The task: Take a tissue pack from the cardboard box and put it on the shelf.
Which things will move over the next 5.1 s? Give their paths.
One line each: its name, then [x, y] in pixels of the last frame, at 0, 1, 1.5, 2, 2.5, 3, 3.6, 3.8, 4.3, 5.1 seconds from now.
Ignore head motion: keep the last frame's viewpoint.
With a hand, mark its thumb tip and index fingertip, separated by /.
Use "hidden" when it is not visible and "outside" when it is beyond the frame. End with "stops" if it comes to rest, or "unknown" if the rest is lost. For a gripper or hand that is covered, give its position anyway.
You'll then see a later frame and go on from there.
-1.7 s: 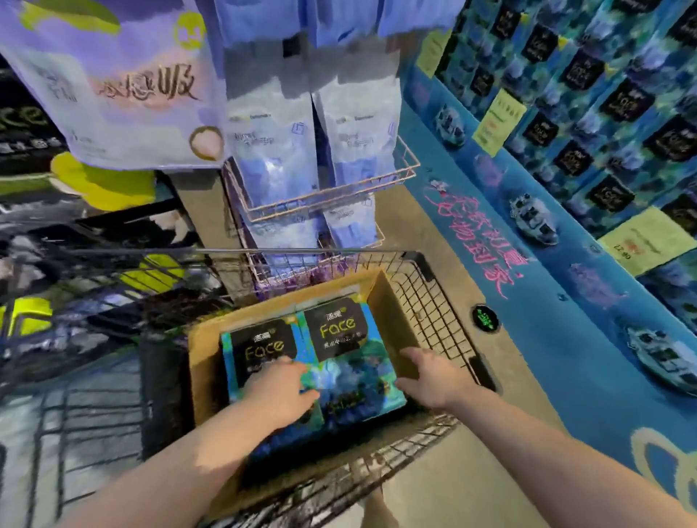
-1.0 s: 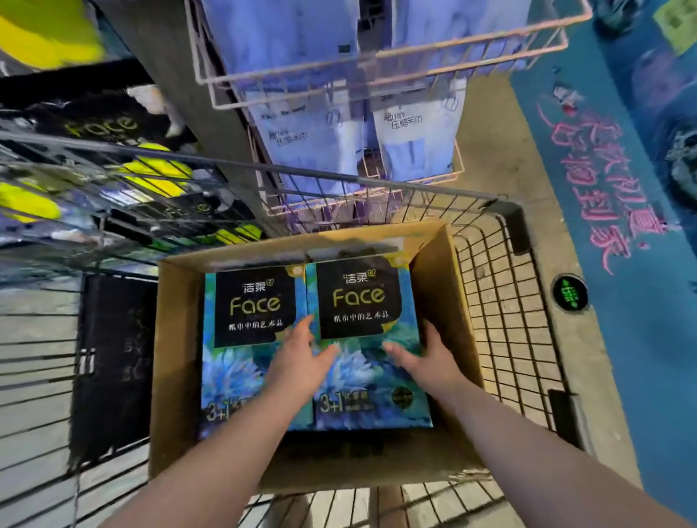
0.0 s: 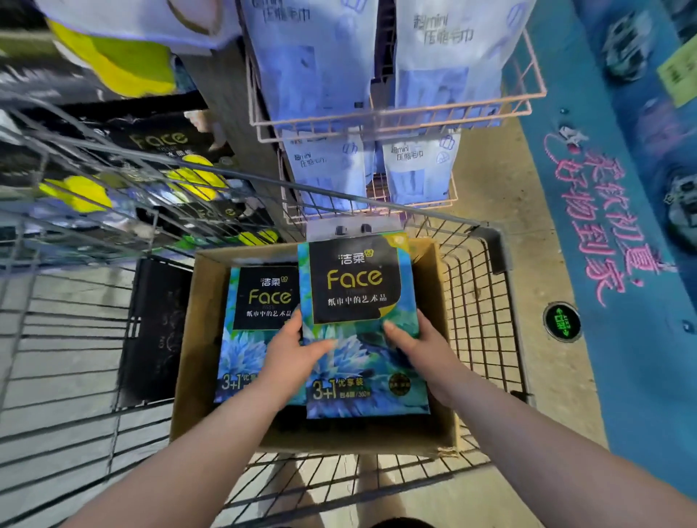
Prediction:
blue floral Face tissue pack: [362, 324] outside hidden hidden hidden hidden hidden hidden hidden hidden
left hand: [334, 343]/[304, 306] outside unknown
right hand: [382, 326]/[388, 307] outside unknown

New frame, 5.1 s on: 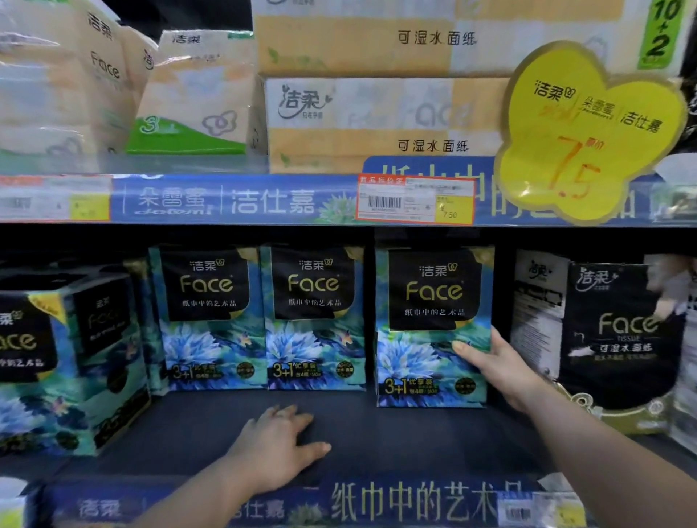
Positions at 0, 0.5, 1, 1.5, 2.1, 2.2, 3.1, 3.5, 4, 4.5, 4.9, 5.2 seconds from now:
blue floral Face tissue pack: [432, 327] [418, 319] [418, 317] stops
left hand: [330, 441]/[313, 406] [329, 439]/[313, 404] [328, 439]/[312, 405] [329, 438]/[313, 405] [373, 414]/[363, 375] [399, 427]/[390, 381] unknown
right hand: [450, 344]/[457, 325] [428, 346]/[443, 331] [428, 342]/[437, 334] [428, 347]/[452, 335] [423, 399]/[431, 351] [435, 424]/[443, 372] unknown

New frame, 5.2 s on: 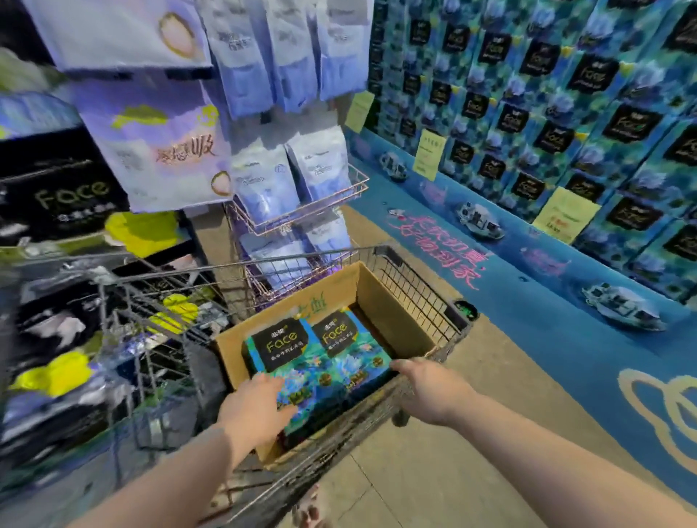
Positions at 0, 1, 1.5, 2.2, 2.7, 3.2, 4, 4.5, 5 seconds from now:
blue floral Face tissue pack: [292, 365] [294, 365] [296, 369] [276, 291] [174, 284] outside hidden hidden hidden
left hand: [297, 404]/[285, 380] [278, 379]/[249, 378] [289, 377]/[278, 385] [268, 299]/[255, 310] [186, 294]/[152, 315] unknown
right hand: [392, 395]/[387, 357] [307, 356]/[316, 349] [305, 367]/[312, 355] [294, 295]/[296, 284] [203, 281]/[195, 266] outside unknown

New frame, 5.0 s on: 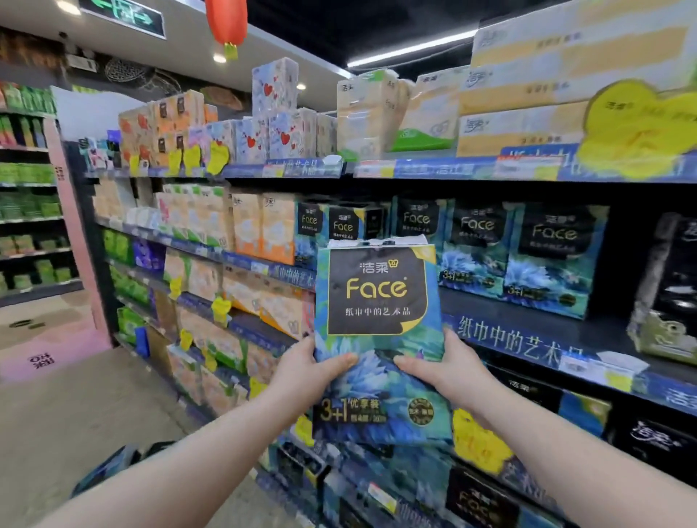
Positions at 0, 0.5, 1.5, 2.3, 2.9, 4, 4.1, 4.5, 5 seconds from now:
blue floral Face tissue pack: [380, 343] [397, 267] [416, 244] [394, 238] stops
left hand: [353, 354]/[343, 346] [389, 279]/[380, 281] [380, 243]/[371, 221] [369, 228]/[363, 205] [370, 226]/[363, 203] [370, 227]/[364, 203] [370, 226]/[364, 203] [371, 226]/[364, 202] [371, 226]/[364, 195]
right hand: [390, 357]/[416, 328] [415, 283]/[435, 272] [428, 257]/[452, 242] [407, 254]/[437, 238] [405, 253]/[436, 237] [410, 259]/[446, 239] [409, 259]/[445, 239] [406, 259]/[444, 238] [409, 260]/[450, 240]

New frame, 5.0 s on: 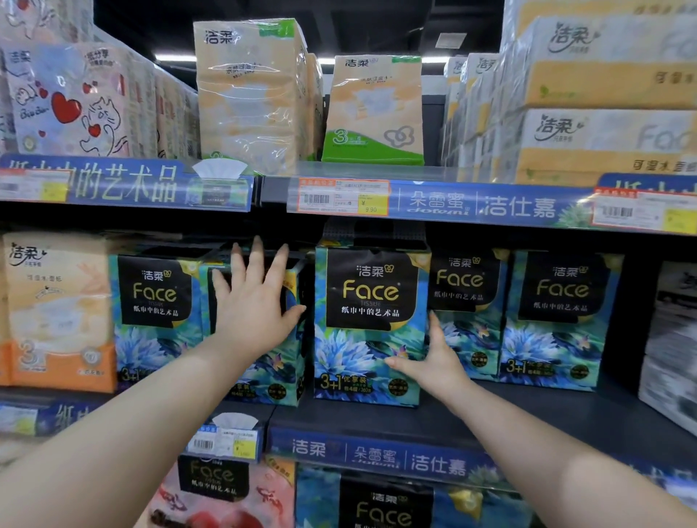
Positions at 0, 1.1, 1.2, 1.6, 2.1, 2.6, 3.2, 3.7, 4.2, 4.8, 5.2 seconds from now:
blue floral Face tissue pack: [369, 326] [385, 323] stops
left hand: [305, 302]/[283, 243] outside outside unknown
right hand: [383, 357]/[430, 309] outside unknown

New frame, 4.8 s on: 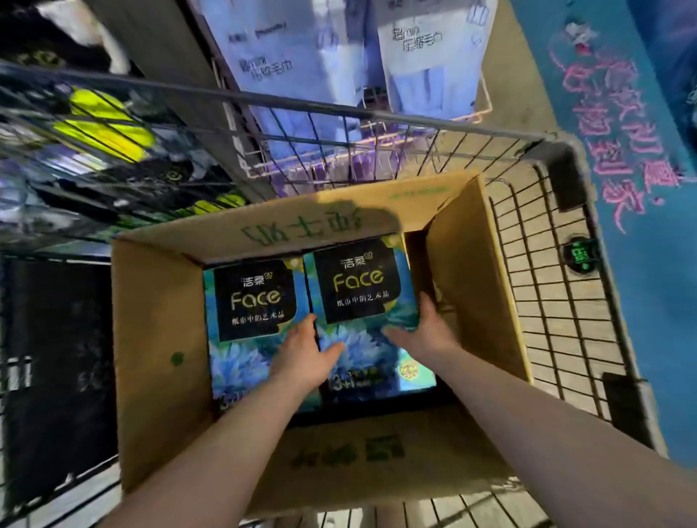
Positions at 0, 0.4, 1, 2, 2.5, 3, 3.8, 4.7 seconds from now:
blue floral Face tissue pack: [368, 317] [369, 318] [364, 343] hidden hidden hidden hidden hidden
left hand: [340, 339]/[312, 310] [335, 332]/[310, 303] [337, 356]/[298, 333] unknown
right hand: [384, 328]/[416, 294] [378, 319]/[396, 300] [388, 333]/[398, 311] unknown

